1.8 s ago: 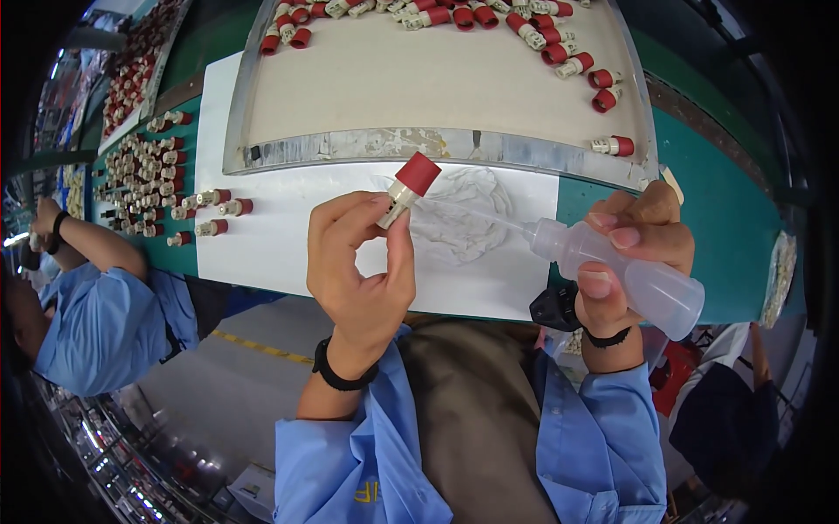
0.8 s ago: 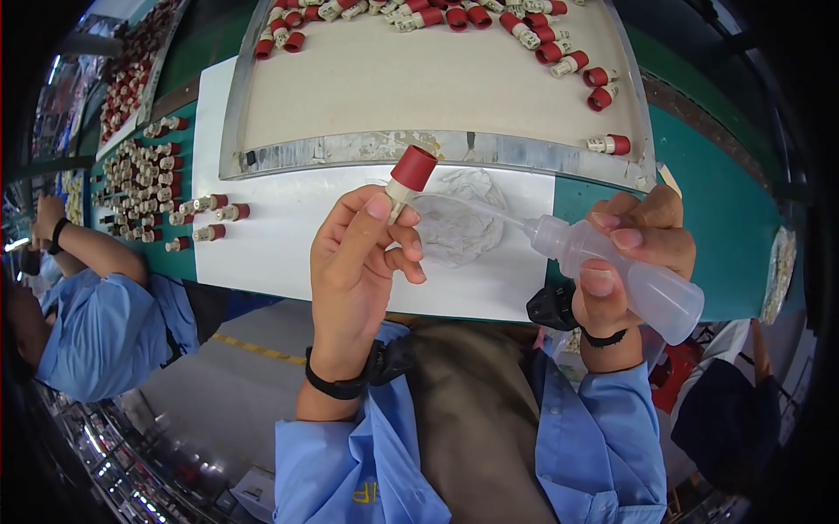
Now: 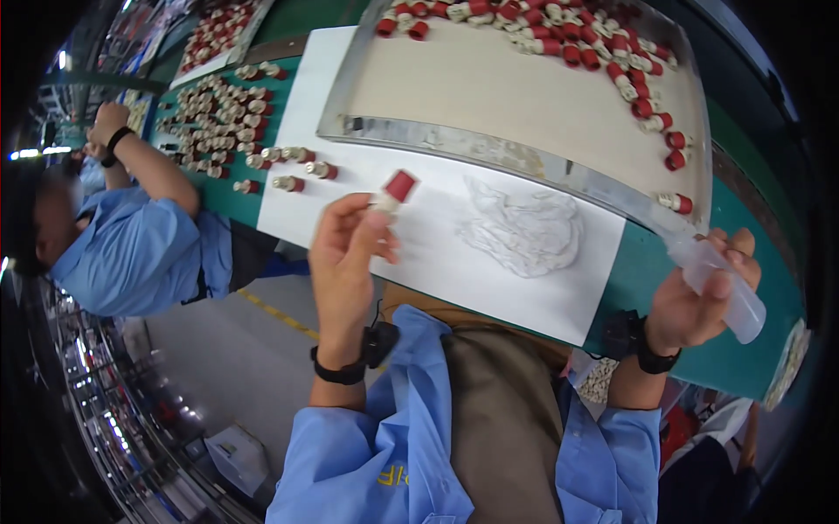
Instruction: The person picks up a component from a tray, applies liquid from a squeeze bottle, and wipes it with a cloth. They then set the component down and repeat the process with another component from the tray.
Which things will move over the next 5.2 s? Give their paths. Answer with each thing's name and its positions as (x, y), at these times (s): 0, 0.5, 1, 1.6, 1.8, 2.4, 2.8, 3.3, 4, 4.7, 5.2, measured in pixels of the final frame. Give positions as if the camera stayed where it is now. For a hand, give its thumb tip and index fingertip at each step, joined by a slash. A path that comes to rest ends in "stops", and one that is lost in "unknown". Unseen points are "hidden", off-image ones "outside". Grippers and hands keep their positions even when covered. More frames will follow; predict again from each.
translucent squeeze bottle: (714, 280) (710, 254) (720, 258) (756, 242) (756, 246) (751, 243) (678, 294) (666, 293) (672, 297) (674, 299) (678, 293)
red-capped white component: (392, 195) (252, 211) (263, 192) stops
red-capped white component: (648, 104) (648, 104) (648, 104) (648, 104) (661, 107) (550, 89) (493, 171) (513, 182) (511, 181) (507, 182) (480, 180)
left hand: (374, 215)/(380, 204) (248, 217)/(243, 209) (245, 194)/(232, 179) (611, 123)/(603, 99) (647, 139)/(644, 116) (523, 115)/(513, 101) (467, 198)/(467, 181) (483, 205)/(488, 195) (496, 208)/(481, 190) (458, 180)/(491, 188) (435, 186)/(478, 190)
right hand: (715, 288)/(724, 254) (712, 242)/(717, 211) (718, 246)/(728, 217) (756, 211)/(764, 216) (756, 211)/(764, 218) (753, 223)/(750, 214) (644, 299)/(682, 269) (617, 292)/(670, 265) (624, 291)/(670, 267) (627, 294)/(672, 269) (664, 296)/(684, 258)

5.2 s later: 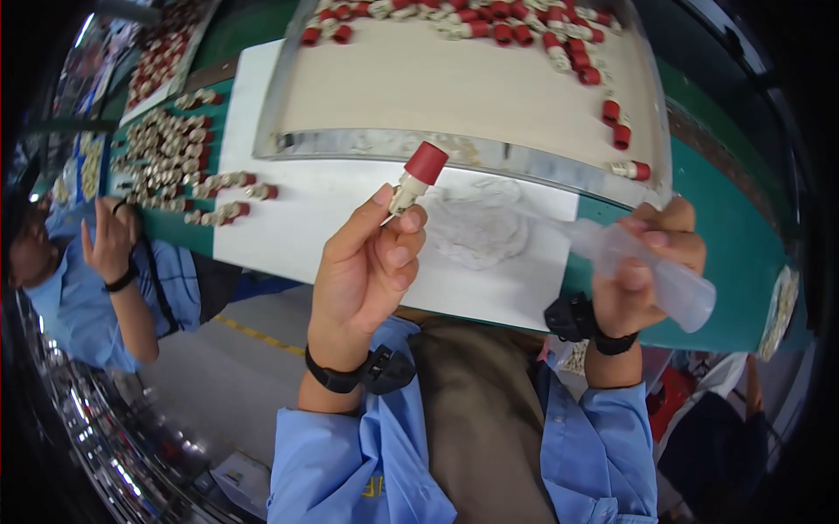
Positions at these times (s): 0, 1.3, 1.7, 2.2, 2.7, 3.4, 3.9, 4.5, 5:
translucent squeeze bottle: (642, 270) (749, 226) (747, 223) (742, 222) (653, 271) (629, 272) (639, 271) (644, 275) (661, 275)
red-capped white component: (417, 177) (208, 233) stops
red-capped white component: (611, 109) (611, 109) (602, 112) (492, 106) (448, 164) (452, 173) stops
left hand: (371, 190)/(417, 187) (375, 135)/(376, 91) (603, 100)/(614, 102) (496, 131)/(501, 111) (436, 181)/(435, 163) (442, 198)/(430, 184) (448, 201)/(430, 180) (445, 199)/(431, 181) (421, 192)/(429, 182)
right hand: (626, 275)/(645, 231) (764, 217)/(753, 207) (762, 207)/(751, 199) (756, 220)/(745, 200) (626, 274)/(656, 234) (570, 266)/(619, 240) (584, 266)/(632, 239) (591, 266)/(639, 239) (634, 272)/(668, 239)

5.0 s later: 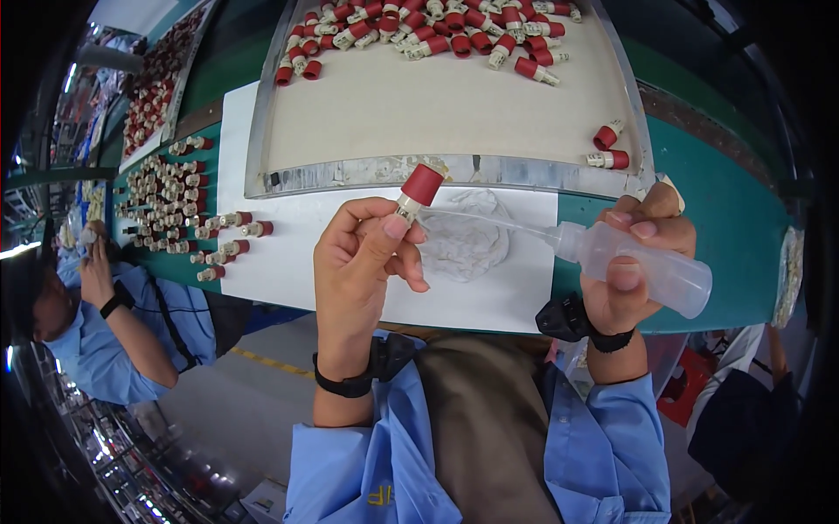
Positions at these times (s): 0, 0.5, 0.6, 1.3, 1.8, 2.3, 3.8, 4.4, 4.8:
translucent squeeze bottle: (634, 266) (623, 272) (624, 274) (634, 231) (641, 209) (644, 184) (594, 212) (612, 197) (649, 205)
red-capped white component: (416, 193) (408, 199) (406, 198) (371, 205) (202, 276) (218, 195) stops
left hand: (387, 218)/(396, 207) (365, 213)/(401, 211) (358, 208)/(405, 204) (334, 221)/(378, 203) (199, 282)/(190, 273) (216, 196)/(213, 189) (452, 253)/(446, 214) stops
right hand: (603, 267)/(638, 227) (568, 273)/(616, 231) (569, 276)/(617, 234) (589, 222)/(619, 190) (618, 190)/(630, 164) (624, 163)/(628, 149) (558, 225)/(578, 206) (566, 204)/(584, 191) (601, 206)/(620, 196)

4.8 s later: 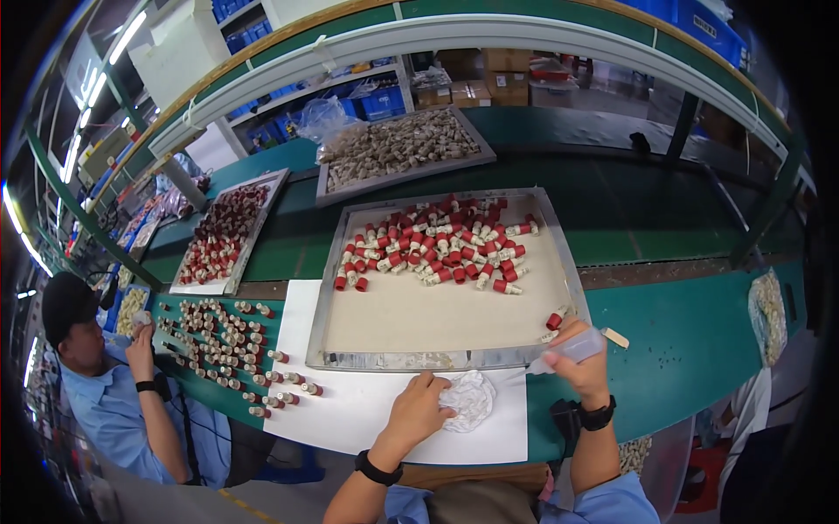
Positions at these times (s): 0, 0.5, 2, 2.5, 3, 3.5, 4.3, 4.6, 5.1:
translucent squeeze bottle: (572, 350) (579, 331) (526, 357) (518, 360) (515, 363) (582, 322) (632, 312) (626, 314) (615, 318)
crumpled white cloth: (467, 400) (431, 390) (460, 399) (464, 401) (468, 403) stops
red-capped white component: (557, 318) (557, 318) (557, 318) (557, 318) (557, 318) (557, 318) hidden hidden (454, 357)
left hand: (452, 411)/(446, 388) (422, 411)/(412, 390) (429, 402)/(416, 386) (438, 411)/(431, 392) (435, 409)/(435, 398) (429, 411)/(435, 397) (550, 319)/(541, 317) (564, 326)/(559, 314) (443, 359)/(445, 352)
right hand: (540, 360)/(553, 351) (561, 334)/(569, 326) (507, 362)/(510, 350) (495, 365)/(501, 354) (492, 369)/(499, 358) (575, 313)/(573, 310) (644, 302)/(636, 306) unknown

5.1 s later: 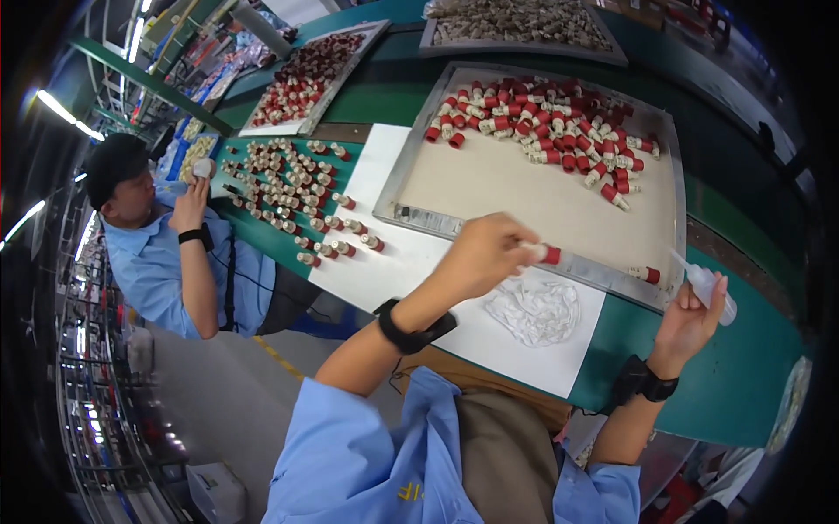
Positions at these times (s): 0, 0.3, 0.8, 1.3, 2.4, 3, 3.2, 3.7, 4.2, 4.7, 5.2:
translucent squeeze bottle: (711, 293) (665, 271) (622, 321) (613, 326) (619, 329) (619, 329) (621, 324) (672, 294) (717, 283) (737, 290) (731, 293)
red-capped white component: (540, 253) (474, 272) (487, 270) (499, 272) (504, 269) (500, 267) (492, 263) (314, 272) (326, 269) stops
red-capped white component: (644, 274) (644, 274) (644, 274) (644, 274) (644, 274) (644, 274) (644, 274) (644, 274) (644, 274) (646, 270) (625, 240)
left hand: (529, 251)/(531, 243) (462, 283)/(464, 271) (482, 289)/(472, 277) (490, 292)/(483, 284) (481, 276)/(492, 273) (475, 266)/(500, 272) (468, 267)/(492, 270) (309, 278)/(305, 268) (334, 258)/(328, 243) (631, 272)/(627, 257) (605, 244)/(600, 231)
right hand: (726, 284)/(714, 276) (672, 257)/(665, 244) (603, 326)/(628, 299) (584, 325)/(617, 302) (587, 327)/(620, 304) (589, 326)/(622, 303) (600, 322)/(626, 300) (678, 285)/(678, 262) (730, 275)/(723, 262) (748, 278)/(739, 278) (744, 282)/(735, 284)

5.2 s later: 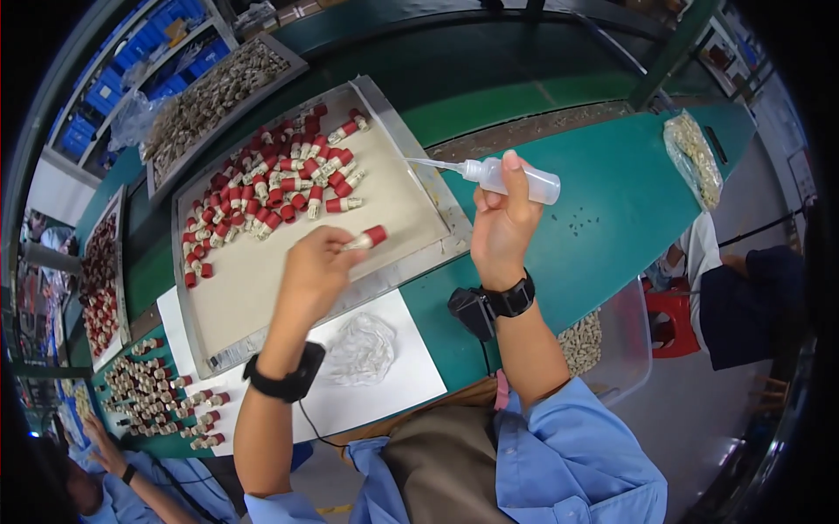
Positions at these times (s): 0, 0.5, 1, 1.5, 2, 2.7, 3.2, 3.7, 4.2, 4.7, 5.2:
translucent squeeze bottle: (514, 179) (418, 275) (380, 337) (381, 332) (380, 331) (383, 335) (385, 317) (415, 276) (420, 258) (480, 201) (560, 161)
red-capped white component: (366, 240) (267, 364) (281, 359) (283, 356) (284, 353) (287, 353) (272, 363) (213, 424) stops
left hand: (358, 254)/(349, 246) (289, 372)/(282, 366) (305, 372)/(288, 366) (307, 370)/(288, 363) (295, 365)/(292, 358) (278, 368)/(297, 353) (264, 381)/(281, 368) (214, 429)/(210, 420) (213, 421)/(196, 408) (323, 307)/(304, 273) (365, 296)/(357, 274)
right hand: (520, 157)/(512, 167) (413, 267)/(408, 247) (362, 351)/(371, 313) (362, 345)/(369, 312) (359, 341)/(368, 309) (360, 346)/(367, 313) (370, 325)/(375, 291) (397, 276)/(393, 253) (405, 254)/(405, 234) (468, 182)/(469, 175) (586, 158)/(551, 152)

